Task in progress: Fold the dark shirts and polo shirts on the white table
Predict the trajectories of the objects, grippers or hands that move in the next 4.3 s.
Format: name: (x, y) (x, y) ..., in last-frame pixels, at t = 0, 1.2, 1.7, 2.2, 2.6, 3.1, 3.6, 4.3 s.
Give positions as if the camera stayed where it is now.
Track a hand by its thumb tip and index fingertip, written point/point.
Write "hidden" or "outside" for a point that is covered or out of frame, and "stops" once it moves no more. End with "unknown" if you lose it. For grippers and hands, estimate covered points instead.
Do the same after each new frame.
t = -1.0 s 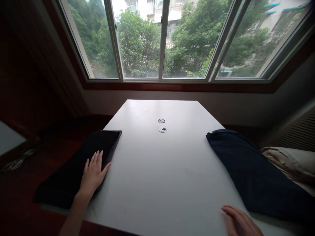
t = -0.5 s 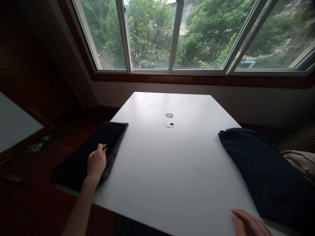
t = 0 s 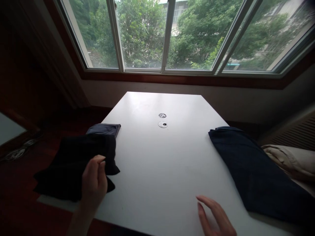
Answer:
black polo shirt: (76, 167) (216, 208) (199, 206) (184, 204) (174, 199) (173, 202) (159, 182) (159, 177)
left hand: (103, 163)/(106, 161) outside outside/(167, 196) (176, 206)/(172, 183) (146, 163)/(142, 157) (150, 177)/(150, 166) (123, 121)/(128, 119) (143, 134)/(144, 128)

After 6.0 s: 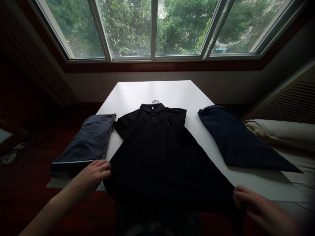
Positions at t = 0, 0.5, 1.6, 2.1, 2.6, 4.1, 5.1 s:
black polo shirt: (160, 157) (157, 155) (159, 146) (157, 144) (159, 140) (158, 137) (157, 140)
left hand: (102, 173)/(108, 180) (98, 163)/(108, 167) (132, 118)/(132, 114) (133, 112)/(132, 112) (135, 105)/(136, 105) (119, 104)/(119, 104) (119, 122)/(122, 121)
right hand: (241, 211)/(240, 213) (228, 182)/(221, 182) (215, 105)/(218, 110) (168, 106)/(171, 107) (174, 103)/(174, 104) (200, 124)/(200, 118) (195, 128)/(194, 126)

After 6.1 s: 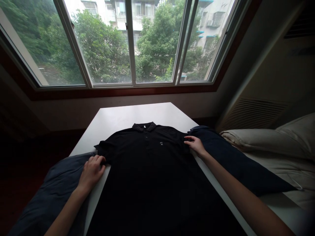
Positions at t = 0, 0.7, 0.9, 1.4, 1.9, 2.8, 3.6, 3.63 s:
right hand: (186, 142)/(185, 138) (180, 134)/(175, 129) (172, 141)/(164, 135) (170, 152)/(161, 143) (185, 155)/(181, 146) (189, 153)/(183, 147) (183, 154)/(178, 150) (183, 152)/(177, 149)

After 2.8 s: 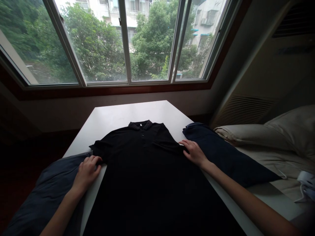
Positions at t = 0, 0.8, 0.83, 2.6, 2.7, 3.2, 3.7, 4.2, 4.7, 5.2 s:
black polo shirt: (148, 176) (147, 175) (147, 175) (148, 170) (148, 170) (149, 171) (148, 172) (147, 173) (143, 169) (137, 168)
left hand: (100, 164)/(102, 162) (100, 164)/(102, 161) (100, 164)/(102, 161) (101, 143)/(95, 145) (104, 140)/(100, 143) (134, 152)/(132, 151) (138, 138)/(136, 138) (123, 165)/(126, 155) (110, 164)/(115, 158) (106, 162)/(109, 160)
right hand: (184, 149)/(179, 144) (179, 150)/(174, 147) (178, 148)/(173, 146) (160, 148)/(158, 142) (160, 148)/(158, 143) (160, 148)/(158, 143) (160, 148)/(158, 143) (160, 148)/(158, 143) (134, 136)/(132, 136) (121, 132)/(122, 131)

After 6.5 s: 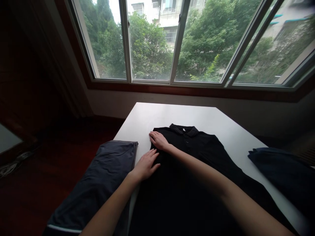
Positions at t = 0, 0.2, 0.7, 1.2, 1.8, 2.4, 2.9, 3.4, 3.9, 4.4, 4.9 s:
black polo shirt: (183, 180) (182, 181) (186, 185) (205, 196) (210, 198) (207, 194) (204, 191) (207, 193) (204, 186) (206, 190) (200, 196)
left hand: (159, 165)/(160, 154) (159, 165)/(161, 154) (159, 164)/(162, 155) (181, 164)/(184, 166) (227, 143)/(222, 144) (226, 138)/(222, 138) (229, 138)/(226, 138) (234, 146)/(229, 141) (241, 157)/(231, 146) (241, 155)/(232, 143) (173, 152)/(168, 143)
right hand: (150, 138)/(149, 135) (150, 139)/(149, 133) (199, 153)/(195, 145) (264, 188)/(251, 178) (267, 187)/(259, 184) (267, 186)/(259, 182) (268, 186)/(262, 184) (267, 187)/(253, 177) (268, 188)/(254, 180) (269, 190)/(255, 182) (261, 189)/(247, 178)

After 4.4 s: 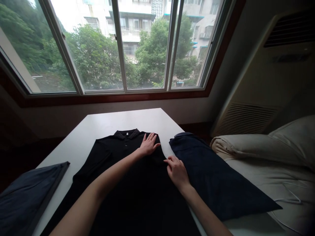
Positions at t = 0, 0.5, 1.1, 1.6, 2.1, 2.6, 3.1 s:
black polo shirt: (132, 184) (127, 192) (123, 198) (123, 198) (129, 183) (131, 176) (128, 171)
left hand: (160, 144)/(157, 136) (108, 159)/(107, 150) (92, 187)/(97, 172) (89, 155)/(92, 151) (99, 141)/(96, 140) (98, 139)/(97, 141) (96, 137)/(95, 138)
right hand: (170, 164)/(164, 162) (167, 166)/(161, 161) (165, 166)/(160, 161) (159, 143)/(159, 143) (156, 134)/(158, 137) (156, 132)/(158, 133) (154, 129)/(155, 129)

